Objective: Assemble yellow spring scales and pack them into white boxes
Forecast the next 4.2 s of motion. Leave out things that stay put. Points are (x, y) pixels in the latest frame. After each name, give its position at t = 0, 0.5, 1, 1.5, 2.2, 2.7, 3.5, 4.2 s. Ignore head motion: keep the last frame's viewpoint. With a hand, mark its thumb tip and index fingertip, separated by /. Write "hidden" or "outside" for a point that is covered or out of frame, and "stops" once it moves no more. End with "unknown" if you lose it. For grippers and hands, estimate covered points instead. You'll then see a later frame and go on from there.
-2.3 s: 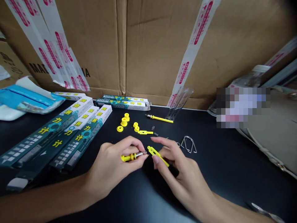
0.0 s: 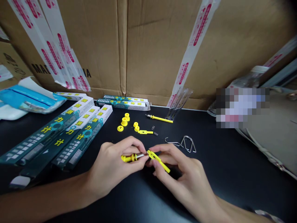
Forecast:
yellow plunger rod with spring and hook: (127, 159) (127, 157) (128, 158) (128, 157) (134, 157) (133, 158) (135, 155) (128, 154)
flat yellow slotted connector: (158, 161) (162, 154) (162, 154) (164, 152) (167, 154) (166, 156) (163, 154) (167, 148)
left hand: (143, 155)/(144, 153) (145, 157)/(145, 152) (147, 159)/(146, 156) (148, 157)/(149, 156) (149, 157)/(149, 156) (144, 158)/(145, 158) (144, 154)/(142, 156) (146, 157)/(148, 148)
right hand: (153, 162)/(150, 153) (150, 156)/(147, 159) (149, 154)/(147, 161) (148, 154)/(149, 162) (150, 153)/(155, 166) (147, 155)/(150, 165) (149, 153)/(154, 169) (153, 146)/(149, 152)

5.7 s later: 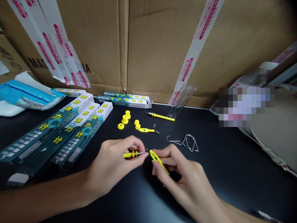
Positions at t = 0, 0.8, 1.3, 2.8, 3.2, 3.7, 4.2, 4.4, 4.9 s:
yellow plunger rod with spring and hook: (128, 155) (129, 156) (129, 157) (131, 157) (133, 158) (132, 158) stops
flat yellow slotted connector: (159, 162) (160, 163) (161, 164) (170, 158) (170, 159) (169, 160) (161, 158) (161, 163) (160, 164)
left hand: (142, 153)/(143, 155) (144, 156)/(146, 154) (144, 156)/(146, 155) (147, 156)/(150, 156) (148, 155)/(151, 156) (147, 155)/(148, 156) (143, 157)/(145, 155) stops
right hand: (153, 164)/(156, 166) (154, 162)/(157, 166) (156, 163)/(157, 167) (154, 154)/(150, 161) (154, 154)/(151, 162) (153, 155)/(148, 161) (157, 160)/(155, 160) (156, 161)/(158, 167) (156, 162)/(158, 170)

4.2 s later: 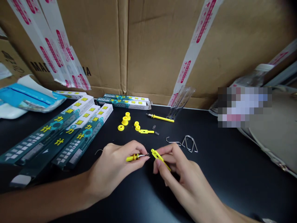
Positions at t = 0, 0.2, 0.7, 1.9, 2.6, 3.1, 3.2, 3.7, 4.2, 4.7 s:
flat yellow slotted connector: (160, 159) (161, 163) (159, 165) (152, 160) (150, 158) (150, 156) (151, 155) (150, 153) (151, 156) (156, 156)
left hand: (143, 158)/(145, 156) (143, 158)/(144, 156) (143, 157)/(145, 156) (141, 157)/(144, 158) (142, 157)/(142, 161) (140, 155)/(140, 157) (140, 155)/(140, 156) (141, 154)/(131, 160) (140, 152)/(132, 163) (142, 152)/(134, 161)
right hand: (157, 161)/(155, 161) (156, 162)/(158, 168) (155, 163)/(158, 171) (152, 167)/(153, 172) (148, 165)/(153, 169) (147, 159)/(154, 164) (147, 156)/(153, 162) (149, 153)/(151, 153) (146, 158)/(147, 156) (151, 155)/(145, 155)

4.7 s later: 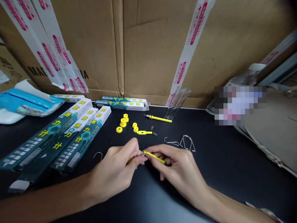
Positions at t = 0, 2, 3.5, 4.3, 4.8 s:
yellow plunger rod with spring and hook: (130, 160) (128, 157) (132, 149) (133, 158) (135, 150)
flat yellow slotted connector: (155, 157) (153, 146) (148, 143) (152, 145) (166, 130)
left hand: (140, 153)/(132, 163) (142, 151)/(143, 152) (135, 146)/(136, 150) (143, 154)/(144, 153) (141, 152)/(141, 142)

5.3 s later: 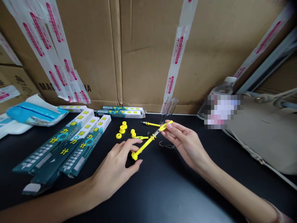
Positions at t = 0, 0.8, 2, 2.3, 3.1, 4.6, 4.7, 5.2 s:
yellow plunger rod with spring and hook: (144, 146) (149, 145) (156, 144) (158, 143) (161, 143) (162, 146) (163, 148) (168, 164)
flat yellow slotted connector: (165, 126) (170, 126) (173, 124) (175, 124) (176, 123) (178, 123) (179, 122) (161, 128)
clear plastic tube: (166, 110) (166, 110) (166, 110) (166, 110) (166, 110) (136, 107) (135, 119) (133, 132)
left hand: (137, 158)/(141, 145) (142, 159)/(142, 143) (147, 164)/(148, 159) (145, 166)/(148, 158) (148, 169)/(151, 162) (142, 112)/(144, 115) (142, 122)/(143, 126) (141, 136)/(141, 138)
right hand: (168, 124)/(166, 122) (170, 125)/(171, 122) (173, 125)/(172, 122) (175, 124)/(174, 121) (176, 125)/(175, 121) (178, 121)/(177, 119) (179, 120)/(177, 117) (163, 130)/(158, 122)

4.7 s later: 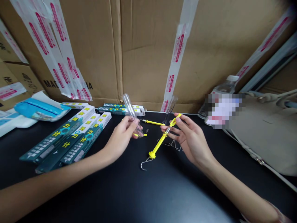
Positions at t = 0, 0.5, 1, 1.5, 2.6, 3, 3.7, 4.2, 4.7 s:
yellow plunger rod with spring and hook: (159, 144) (162, 159) (160, 170) (159, 168) (156, 160) (156, 158) (151, 156) (143, 149) (140, 145)
flat yellow slotted connector: (175, 120) (158, 125) (142, 140) (144, 142) (133, 136) (131, 135) (127, 131) (123, 128) (118, 126)
clear plastic tube: (133, 115) (130, 128) (119, 125) (123, 126) (125, 127) (123, 126) (124, 126) (120, 125) (115, 123)
left hand: (139, 119)/(140, 123) (137, 131)/(138, 134) (127, 125)/(128, 129) (134, 129)/(133, 130) (134, 129)/(134, 130) (133, 129)/(132, 130) (136, 130)/(135, 131) (133, 129)/(132, 129) (127, 127)/(126, 126)
right hand: (175, 117)/(175, 115) (159, 127)/(156, 119) (144, 140)/(144, 134) (144, 144)/(141, 134) (142, 144)/(147, 130) (144, 143)/(144, 134) (142, 147)/(145, 139) (143, 152)/(143, 137) (142, 158)/(147, 152)

